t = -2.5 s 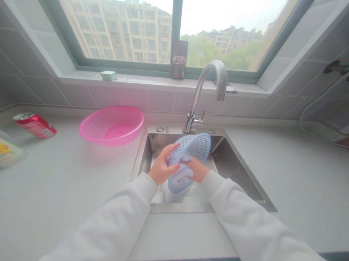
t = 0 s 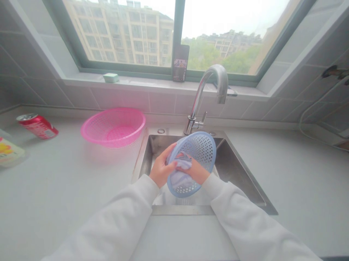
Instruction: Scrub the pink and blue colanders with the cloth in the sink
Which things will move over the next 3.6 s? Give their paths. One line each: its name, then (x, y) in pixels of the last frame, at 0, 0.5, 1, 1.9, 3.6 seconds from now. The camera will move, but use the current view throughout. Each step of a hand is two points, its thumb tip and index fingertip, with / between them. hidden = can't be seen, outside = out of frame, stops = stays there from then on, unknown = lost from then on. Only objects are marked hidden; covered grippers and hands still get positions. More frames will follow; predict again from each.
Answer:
blue plastic colander: (192, 163) (191, 160) (193, 159) (189, 168) (186, 167)
pale lavender cloth: (182, 173) (188, 168) (185, 171) (180, 179) hidden
left hand: (178, 162)/(176, 145) (185, 170)/(178, 143) (181, 166)/(173, 142) (181, 169)/(173, 143) (183, 170)/(175, 143)

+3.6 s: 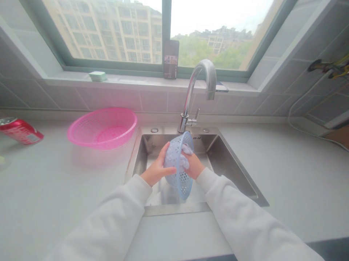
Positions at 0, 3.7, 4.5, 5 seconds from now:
left hand: (176, 169)/(169, 142) (187, 173)/(166, 147) (176, 171)/(173, 148) (168, 161)/(171, 143)

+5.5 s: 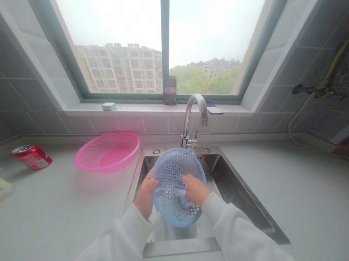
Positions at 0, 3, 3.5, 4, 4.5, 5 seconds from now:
blue plastic colander: (178, 187) (213, 207) (190, 194) (172, 183) (171, 187) (172, 183)
pale lavender cloth: (182, 194) hidden (205, 165) (203, 165) (176, 192) (180, 183)
left hand: (161, 180)/(163, 163) (168, 174)/(186, 183) unknown

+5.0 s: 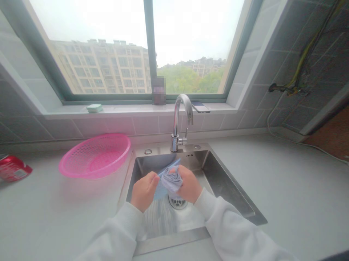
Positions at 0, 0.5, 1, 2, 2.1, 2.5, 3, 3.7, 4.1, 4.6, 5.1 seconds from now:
pale lavender cloth: (172, 180) (180, 171) (187, 167) (186, 169) (183, 171) (182, 168) (186, 169) (179, 175) (195, 165) (178, 179) (187, 169)
right hand: (165, 183)/(168, 178) (174, 173)/(176, 169) (184, 165)/(185, 163) (183, 168)/(183, 164) (178, 173)/(180, 167) (176, 171)/(179, 167) (184, 169)/(183, 163) (173, 178)/(175, 172) (193, 161)/(194, 158) (174, 180)/(176, 173) (180, 172)/(183, 167)

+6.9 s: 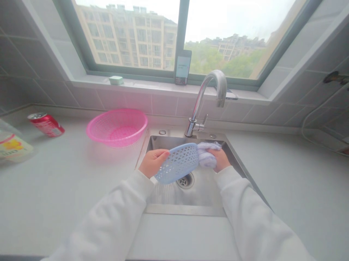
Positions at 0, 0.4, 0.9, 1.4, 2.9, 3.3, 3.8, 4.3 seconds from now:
blue plastic colander: (177, 163) (170, 170) (166, 175) (179, 162) (182, 159) (177, 165) (178, 164) (180, 165)
pale lavender cloth: (208, 154) (191, 164) (186, 167) (209, 156) (212, 152) (196, 158) (205, 155) hidden
left hand: (170, 152)/(171, 157) (179, 162)/(175, 163) (175, 155)/(172, 157) (176, 167)/(178, 160) (174, 159)/(173, 163) (173, 154)/(167, 164) (172, 154)/(163, 164) (173, 153)/(174, 156)
right hand: (203, 151)/(202, 149) (189, 163)/(190, 156) (182, 166)/(183, 159) (206, 150)/(206, 147) (208, 150)/(208, 150) (191, 159)/(195, 154) (199, 153)/(203, 149) unknown

